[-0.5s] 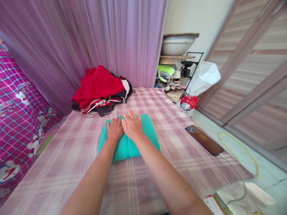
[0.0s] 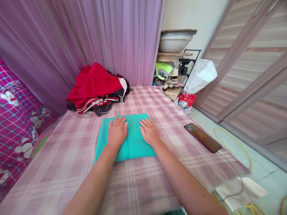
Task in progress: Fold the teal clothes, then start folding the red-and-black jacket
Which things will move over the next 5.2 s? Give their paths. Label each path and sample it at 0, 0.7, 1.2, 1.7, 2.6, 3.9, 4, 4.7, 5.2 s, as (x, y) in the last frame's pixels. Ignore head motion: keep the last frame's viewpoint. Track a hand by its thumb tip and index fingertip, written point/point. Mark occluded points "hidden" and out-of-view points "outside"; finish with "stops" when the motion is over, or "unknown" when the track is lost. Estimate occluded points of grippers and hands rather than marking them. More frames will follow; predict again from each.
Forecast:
left hand: (127, 123)/(127, 119) (106, 131)/(103, 125) (103, 133)/(99, 130) (104, 133)/(101, 130) (103, 135)/(101, 130) (99, 146)/(98, 147) (99, 145)/(98, 147) (102, 144)/(100, 146) (103, 141)/(101, 138)
right hand: (141, 126)/(138, 122) (141, 127)/(138, 122) (148, 125)/(146, 120) (149, 125)/(150, 120) (150, 128)/(151, 128) (157, 139)/(158, 147) (158, 139)/(158, 146) (152, 137)/(157, 143) (150, 135)/(152, 138)

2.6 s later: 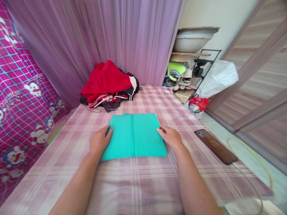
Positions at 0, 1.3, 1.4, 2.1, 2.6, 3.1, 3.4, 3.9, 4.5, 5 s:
folded teal garment: (134, 136) (134, 135) (134, 134) (134, 134) (134, 132) (138, 126) (148, 107) (155, 89) (157, 91) (156, 93)
left hand: (111, 130)/(109, 126) (107, 140)/(105, 141) (107, 140)/(105, 142) (109, 139)/(107, 141) (111, 136)/(109, 134) (117, 124)/(118, 119) (131, 104)/(131, 102) (142, 92)/(141, 91) (135, 106)/(135, 104) (130, 106)/(129, 105)
right hand: (157, 129)/(158, 130) (164, 141)/(165, 149) (165, 141)/(164, 148) (159, 138)/(163, 146) (157, 136)/(159, 139) (159, 126)/(159, 126) (167, 108)/(167, 108) (170, 89)/(172, 88) (153, 100)/(151, 95) (145, 103)/(142, 104)

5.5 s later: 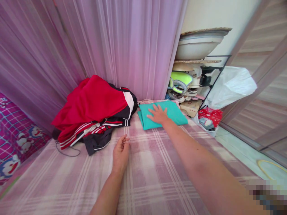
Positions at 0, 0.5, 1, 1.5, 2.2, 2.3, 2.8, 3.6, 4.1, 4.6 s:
red-and-black jacket with white collar: (95, 105) (95, 105) (95, 105) (95, 105) (95, 105) (95, 105) (95, 105) (99, 104) (97, 104) (114, 133)
left hand: (128, 140)/(126, 135) (128, 141)/(127, 136) (129, 140)/(127, 136) (128, 140)/(126, 135) (128, 140)/(128, 136) (128, 141)/(129, 137) (129, 142)/(131, 140) (90, 106)/(81, 106) (94, 122)/(94, 121) (101, 127)/(100, 118)
right hand: (148, 113)/(149, 107) (141, 113)/(142, 109) (159, 110)/(158, 109) (155, 133)/(151, 132) (150, 153)/(145, 154) (151, 153)/(146, 153) (154, 149)/(149, 149) (156, 145)/(152, 146) (157, 144)/(153, 145) (160, 143)/(157, 143)

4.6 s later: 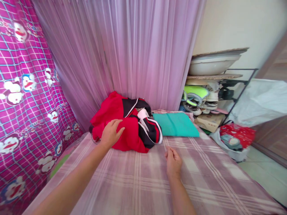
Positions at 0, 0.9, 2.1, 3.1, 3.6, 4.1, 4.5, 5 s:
red-and-black jacket with white collar: (131, 133) (128, 146) (126, 150) (128, 150) (131, 145) (125, 149) (121, 152) (120, 154)
left hand: (124, 127)/(123, 121) (111, 162)/(106, 167) unknown
right hand: (167, 147)/(165, 148) (181, 147)/(178, 146) (172, 148)/(172, 143) (187, 148)/(186, 145) (191, 149)/(185, 145) (176, 147)/(174, 144) (172, 148)/(170, 145) (163, 143)/(165, 140)

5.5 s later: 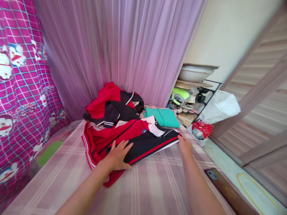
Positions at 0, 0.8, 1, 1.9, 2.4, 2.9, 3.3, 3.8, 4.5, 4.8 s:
red-and-black jacket with white collar: (128, 142) (129, 153) (125, 152) (135, 137) (136, 140) (140, 140) (138, 145) (136, 147) (133, 147) (134, 146)
left hand: (130, 168)/(133, 144) (91, 136)/(88, 126) (90, 136)/(93, 126) (105, 109)/(104, 102) (98, 146)/(92, 143) (93, 152)/(91, 141) (88, 157)/(86, 144) (93, 129)/(93, 129) unknown
right hand: (178, 136)/(175, 138) (161, 126)/(160, 122) (146, 119)/(146, 116) (161, 112)/(168, 107) unknown

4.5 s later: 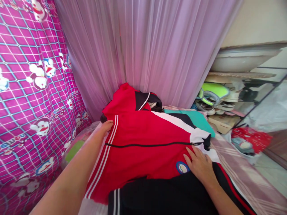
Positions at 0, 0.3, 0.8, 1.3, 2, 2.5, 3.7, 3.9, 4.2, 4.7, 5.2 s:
red-and-black jacket with white collar: (150, 155) (151, 156) (151, 154) (154, 155) (149, 153) (151, 152) (159, 156) stops
right hand: (186, 154)/(185, 147) (186, 154)/(186, 148) (186, 154)/(187, 147) (187, 151)/(187, 148) (163, 118)/(163, 116) (163, 124)/(162, 119) (196, 152)/(191, 150) (199, 150)/(194, 147) (195, 150)/(191, 147) stops

